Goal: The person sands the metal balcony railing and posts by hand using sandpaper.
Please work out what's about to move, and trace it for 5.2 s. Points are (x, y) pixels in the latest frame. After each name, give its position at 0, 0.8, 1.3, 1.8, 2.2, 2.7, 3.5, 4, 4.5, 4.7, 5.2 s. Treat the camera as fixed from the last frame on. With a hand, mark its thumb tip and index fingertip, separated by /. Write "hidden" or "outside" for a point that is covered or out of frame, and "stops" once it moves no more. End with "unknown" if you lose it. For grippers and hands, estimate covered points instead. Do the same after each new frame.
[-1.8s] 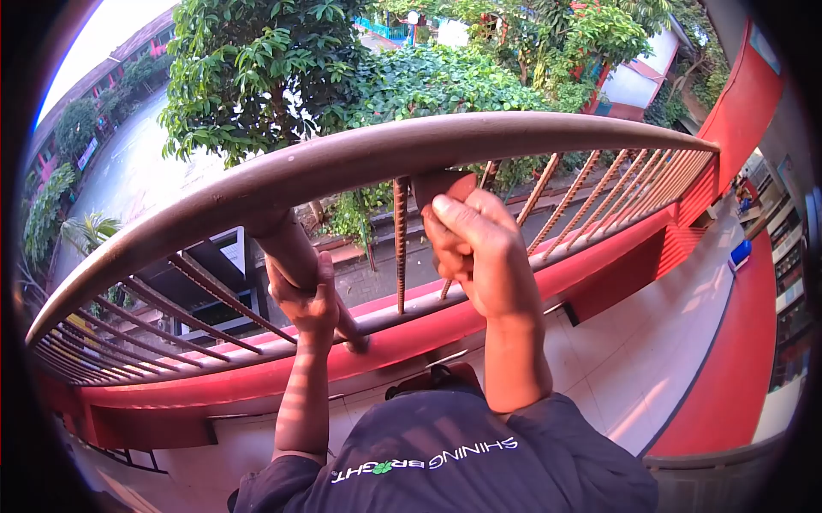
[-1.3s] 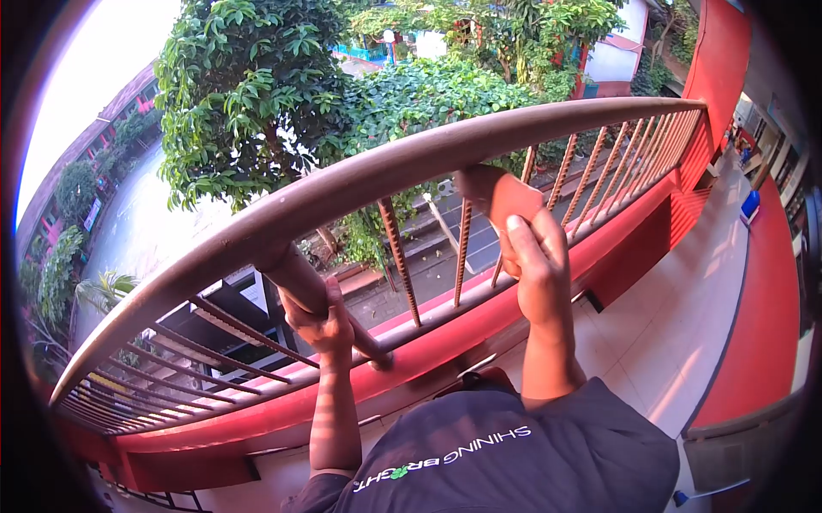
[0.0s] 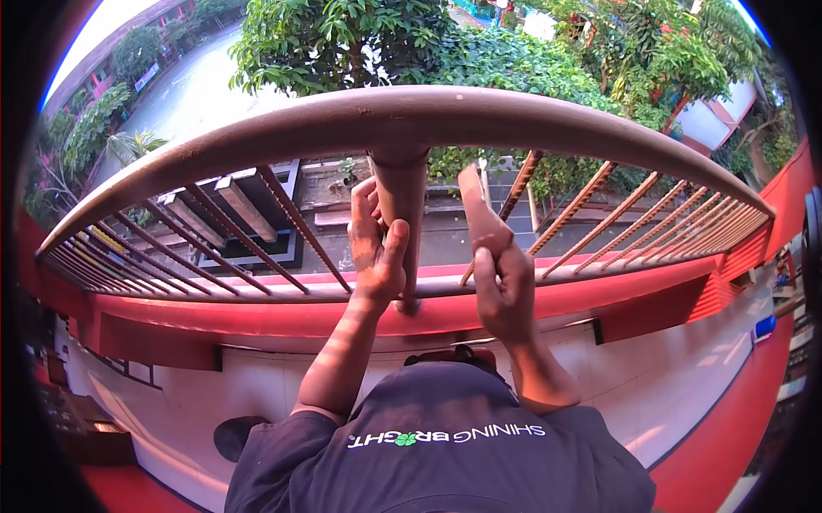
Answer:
reddish-brown piece of sandpaper: (483, 215) (421, 192) (409, 181) (403, 211) (402, 256) (409, 211) (405, 207) (411, 256) (399, 214) (409, 252) (410, 236)
left hand: (403, 222)/(384, 178) (385, 210)/(396, 132) (363, 202)/(364, 132) (349, 239)/(304, 220) (317, 188)/(314, 190) (302, 194)/(316, 209) (295, 188)/(310, 213) stops
right hand: (485, 251)/(473, 244) (367, 240)/(421, 146) (383, 206)/(399, 136) (375, 226)/(377, 206) (369, 254)/(378, 245) (359, 228)/(369, 196) (359, 235)/(376, 197) (365, 258)/(380, 215) (357, 226)/(390, 189) (366, 255)/(396, 219) (369, 255)/(382, 203)

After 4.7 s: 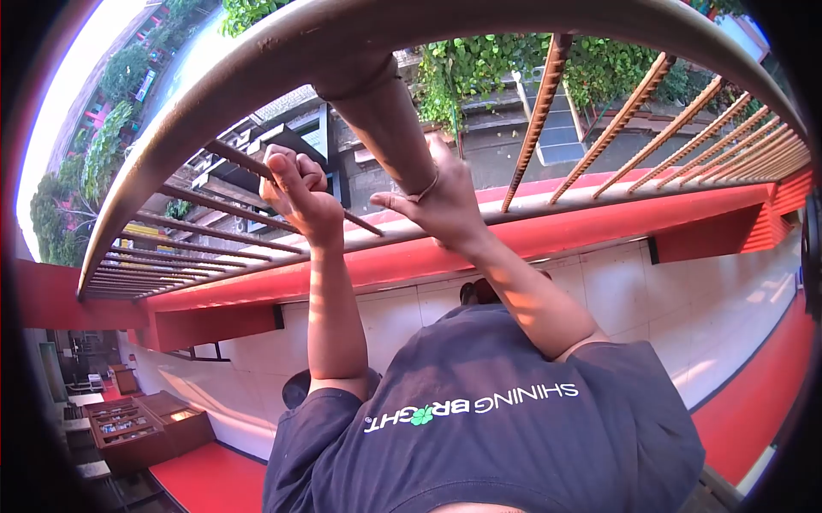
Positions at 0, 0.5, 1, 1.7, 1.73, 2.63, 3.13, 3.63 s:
reddish-brown piece of sandpaper: (426, 189) (422, 171) (434, 185) (441, 190) (454, 201) (444, 162) (457, 216) (444, 196)
right hand: (374, 202)/(405, 152) (375, 203)/(381, 138) (380, 203)/(405, 152) (420, 213)/(441, 142) (424, 213)/(442, 149) (465, 171)/(426, 147) (451, 210)/(445, 189) (447, 209)/(440, 172)

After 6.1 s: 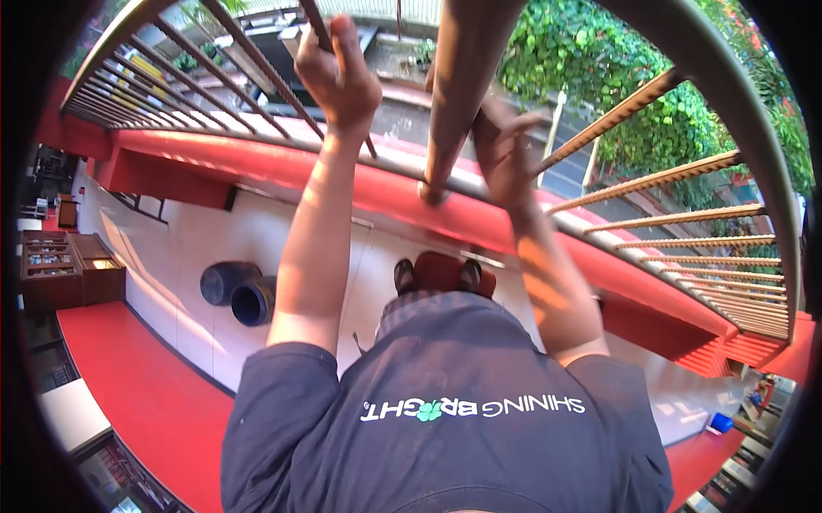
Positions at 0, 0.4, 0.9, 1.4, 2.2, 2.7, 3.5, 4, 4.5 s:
reddish-brown piece of sandpaper: (483, 126) (491, 143) hidden hidden hidden (472, 147) (458, 176) hidden hidden
left hand: (342, 17)/(347, 52) (343, 15)/(351, 45) (334, 23)/(342, 45) (293, 41)/(322, 50) (338, 22)/(344, 51) (320, 29)/(346, 55) (325, 37)/(345, 52) (328, 38)/(351, 52) (347, 35)/(354, 31)
right hand: (521, 124)/(457, 92) (514, 117)/(452, 88) (511, 131)/(473, 62) (491, 118)/(512, 31) (457, 156)/(444, 143) (469, 144)/(456, 144) (455, 180)/(453, 168) (444, 208)/(457, 179) (459, 197)/(477, 170)

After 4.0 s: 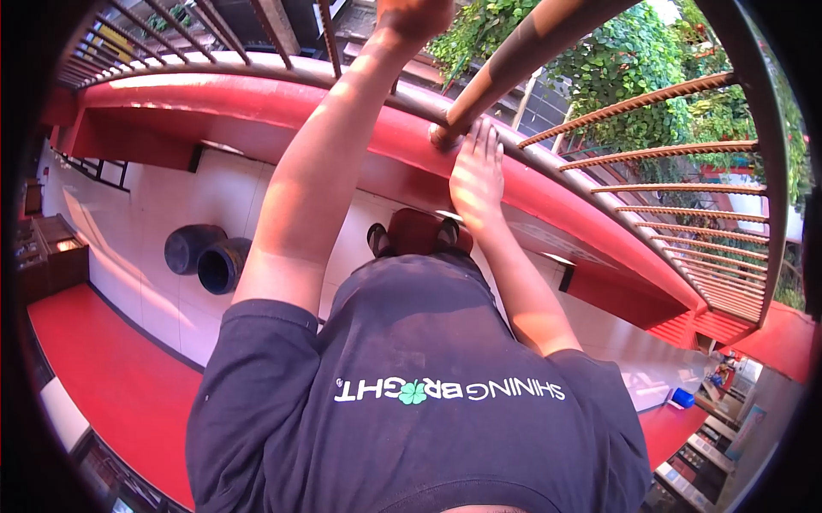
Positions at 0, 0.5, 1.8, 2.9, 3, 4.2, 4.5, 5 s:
reddish-brown piece of sandpaper: hidden hidden hidden (525, 61) (512, 104) (509, 116) (528, 114) (551, 64)
left hand: outside outside outside outside outside (485, 98)/(481, 82) (516, 92)/(496, 59) (563, 68)/(544, 37)
right hand: (465, 152)/(480, 123) (481, 143)/(500, 118) (467, 143)/(486, 116) (567, 61)/(512, 39) (549, 83)/(489, 59) (513, 129)/(510, 84) (549, 142)/(534, 73) (614, 133)/(565, 65)

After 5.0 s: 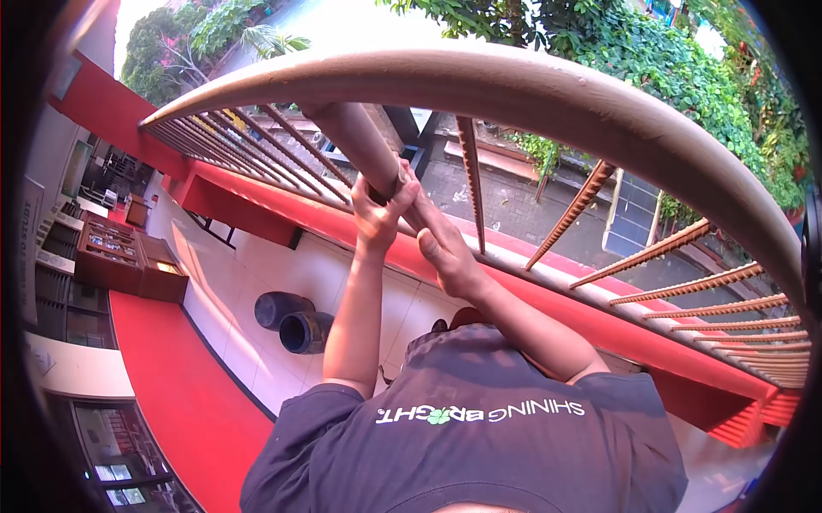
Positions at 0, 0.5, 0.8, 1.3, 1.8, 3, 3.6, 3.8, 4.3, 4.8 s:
reddish-brown piece of sandpaper: (383, 194) (373, 174) (377, 176) (383, 182) (378, 149) (342, 122) (306, 138) (370, 194) (353, 176) (389, 215)
left hand: (415, 186)/(401, 165) (398, 168)/(386, 147) (401, 172)/(389, 154) (403, 174)/(392, 156) (386, 155)/(373, 127) (325, 105)/(370, 125) (290, 147)/(327, 127) (365, 197)/(378, 187) (373, 201)/(378, 186) (373, 201)/(396, 194)
right hand: (424, 235)/(413, 185) (477, 270)/(460, 258) (497, 297)/(492, 300) (440, 149)/(444, 130) (437, 146)/(442, 143) (443, 143)/(437, 145) (439, 147)/(442, 153) (441, 147)/(451, 165) (439, 143)/(449, 167) (446, 143)/(451, 165)

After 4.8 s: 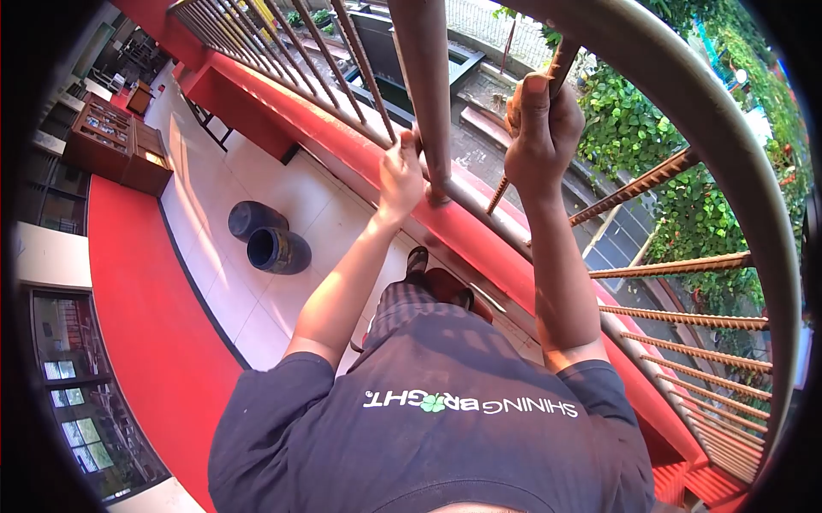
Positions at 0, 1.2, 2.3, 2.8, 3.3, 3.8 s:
reddish-brown piece of sandpaper: (416, 140) (389, 123) (402, 112) (419, 149) (414, 132) (419, 125)
left hand: (407, 120)/(429, 122) (386, 112)/(399, 93) (394, 123)/(407, 107) (418, 147)/(433, 133) (402, 146)/(412, 125) (411, 142)/(422, 121)
right hand: (534, 76)/(521, 103) (545, 66)/(529, 103) (549, 74)/(532, 103) (555, 85)/(537, 106) (547, 80)/(530, 104) (549, 71)/(532, 104)

